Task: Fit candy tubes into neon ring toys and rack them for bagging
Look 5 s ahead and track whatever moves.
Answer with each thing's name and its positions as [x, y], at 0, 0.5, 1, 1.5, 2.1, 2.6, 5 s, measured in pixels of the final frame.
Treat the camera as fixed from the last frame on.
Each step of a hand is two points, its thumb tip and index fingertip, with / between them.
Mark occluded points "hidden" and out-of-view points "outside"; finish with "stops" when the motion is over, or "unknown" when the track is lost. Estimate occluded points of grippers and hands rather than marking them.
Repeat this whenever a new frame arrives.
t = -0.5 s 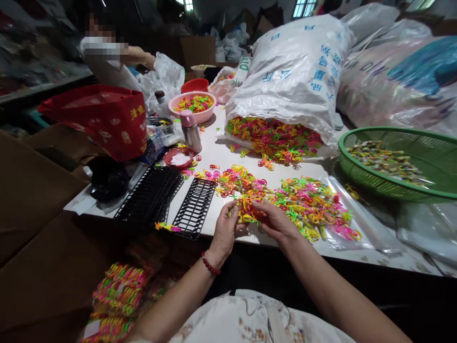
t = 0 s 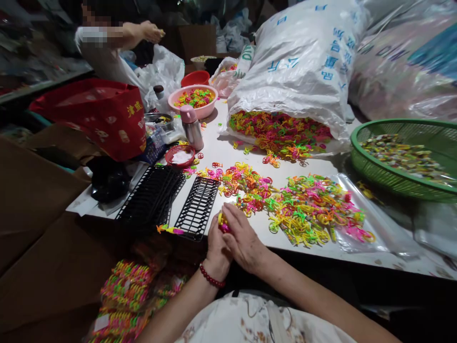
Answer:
handful of neon plastic toys: [224, 224] [225, 200] [209, 141] hidden hidden hidden hidden
right hand: [223, 231]/[223, 206] [253, 201]/[251, 201] [271, 192]/[270, 181] [258, 217]/[257, 214] [239, 212]/[235, 211] [237, 192]/[239, 197] [240, 211]/[236, 210]

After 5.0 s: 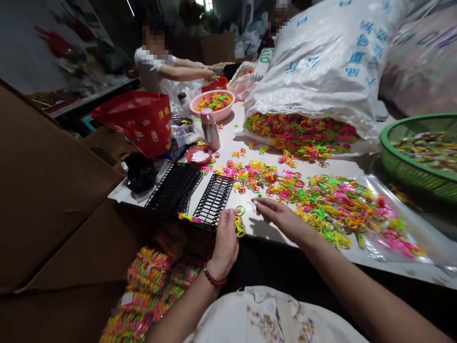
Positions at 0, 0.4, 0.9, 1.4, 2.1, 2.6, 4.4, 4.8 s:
yellow-green plastic ring toy: [240, 222] [273, 233] [273, 233] [271, 234] hidden hidden hidden hidden
bunch of green and orange ring toys: hidden hidden hidden hidden hidden [238, 192] [252, 191] [251, 194]
left hand: [234, 208]/[237, 214] [267, 217]/[265, 225] [267, 218]/[267, 225] [267, 216]/[265, 226] [264, 197]/[263, 194] [244, 192]/[242, 196] [254, 187]/[248, 189] [256, 193]/[247, 191]
right hand: [254, 202]/[250, 203] [280, 230]/[273, 230] [281, 236]/[279, 232] [276, 241]/[274, 239] [280, 197]/[276, 197] [266, 181]/[262, 174] unknown

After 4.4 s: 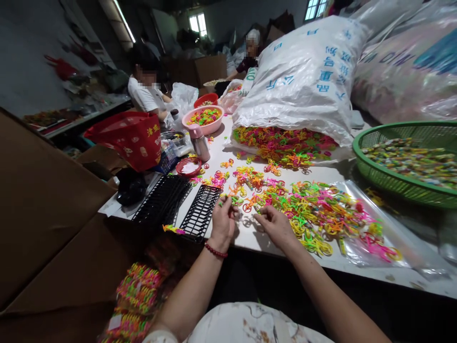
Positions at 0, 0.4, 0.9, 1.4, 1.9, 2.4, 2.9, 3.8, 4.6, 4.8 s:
bunch of green and orange ring toys: [232, 201] [231, 204] [224, 212] [231, 220] [233, 225] [232, 215] [237, 217] [236, 215] [244, 217] [244, 222]
left hand: [233, 197]/[230, 200] [235, 203]/[229, 201] [224, 209]/[219, 210] [230, 216]/[227, 217] [229, 215]/[231, 220] [236, 215]/[232, 214] [240, 212]/[239, 221] [240, 211]/[238, 216] [246, 215]/[244, 219] [246, 219]/[245, 221]

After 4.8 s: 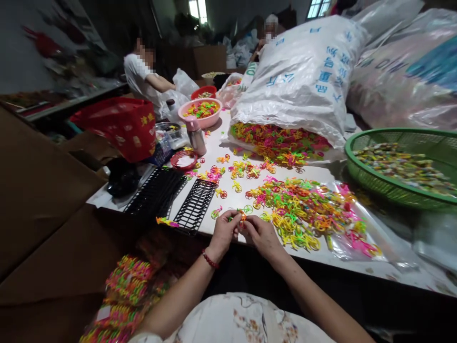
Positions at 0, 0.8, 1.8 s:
bunch of green and orange ring toys: [239, 216] [245, 219] [261, 214]
left hand: [242, 213]/[240, 216] [224, 193]/[222, 192] [243, 185]/[240, 183]
right hand: [246, 221]/[244, 223] [251, 222]/[247, 224] [269, 214]/[267, 210]

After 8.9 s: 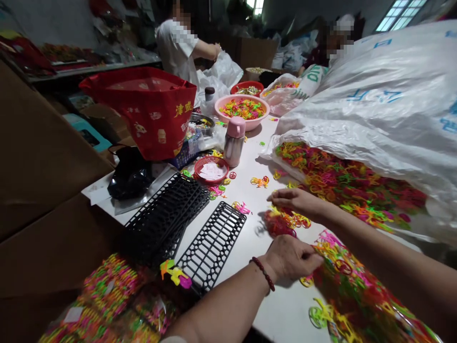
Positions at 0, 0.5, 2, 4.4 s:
left hand: [320, 260]/[307, 267] [318, 272]/[324, 273] [318, 269]/[319, 270] [320, 264]/[315, 264]
right hand: [269, 201]/[268, 202] [239, 210]/[234, 203] [224, 188]/[230, 185] [263, 114]/[263, 123]

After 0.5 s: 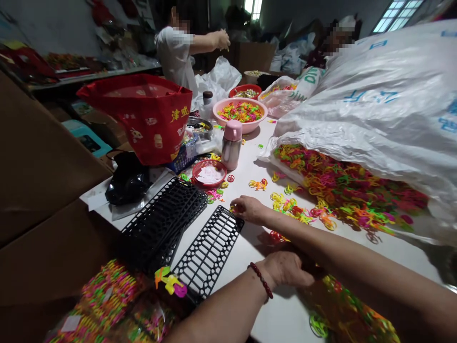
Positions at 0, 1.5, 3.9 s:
left hand: [318, 278]/[324, 278] [317, 274]/[319, 275] [319, 269]/[315, 269]
right hand: [237, 213]/[232, 206] [222, 191]/[229, 188] [258, 117]/[259, 126]

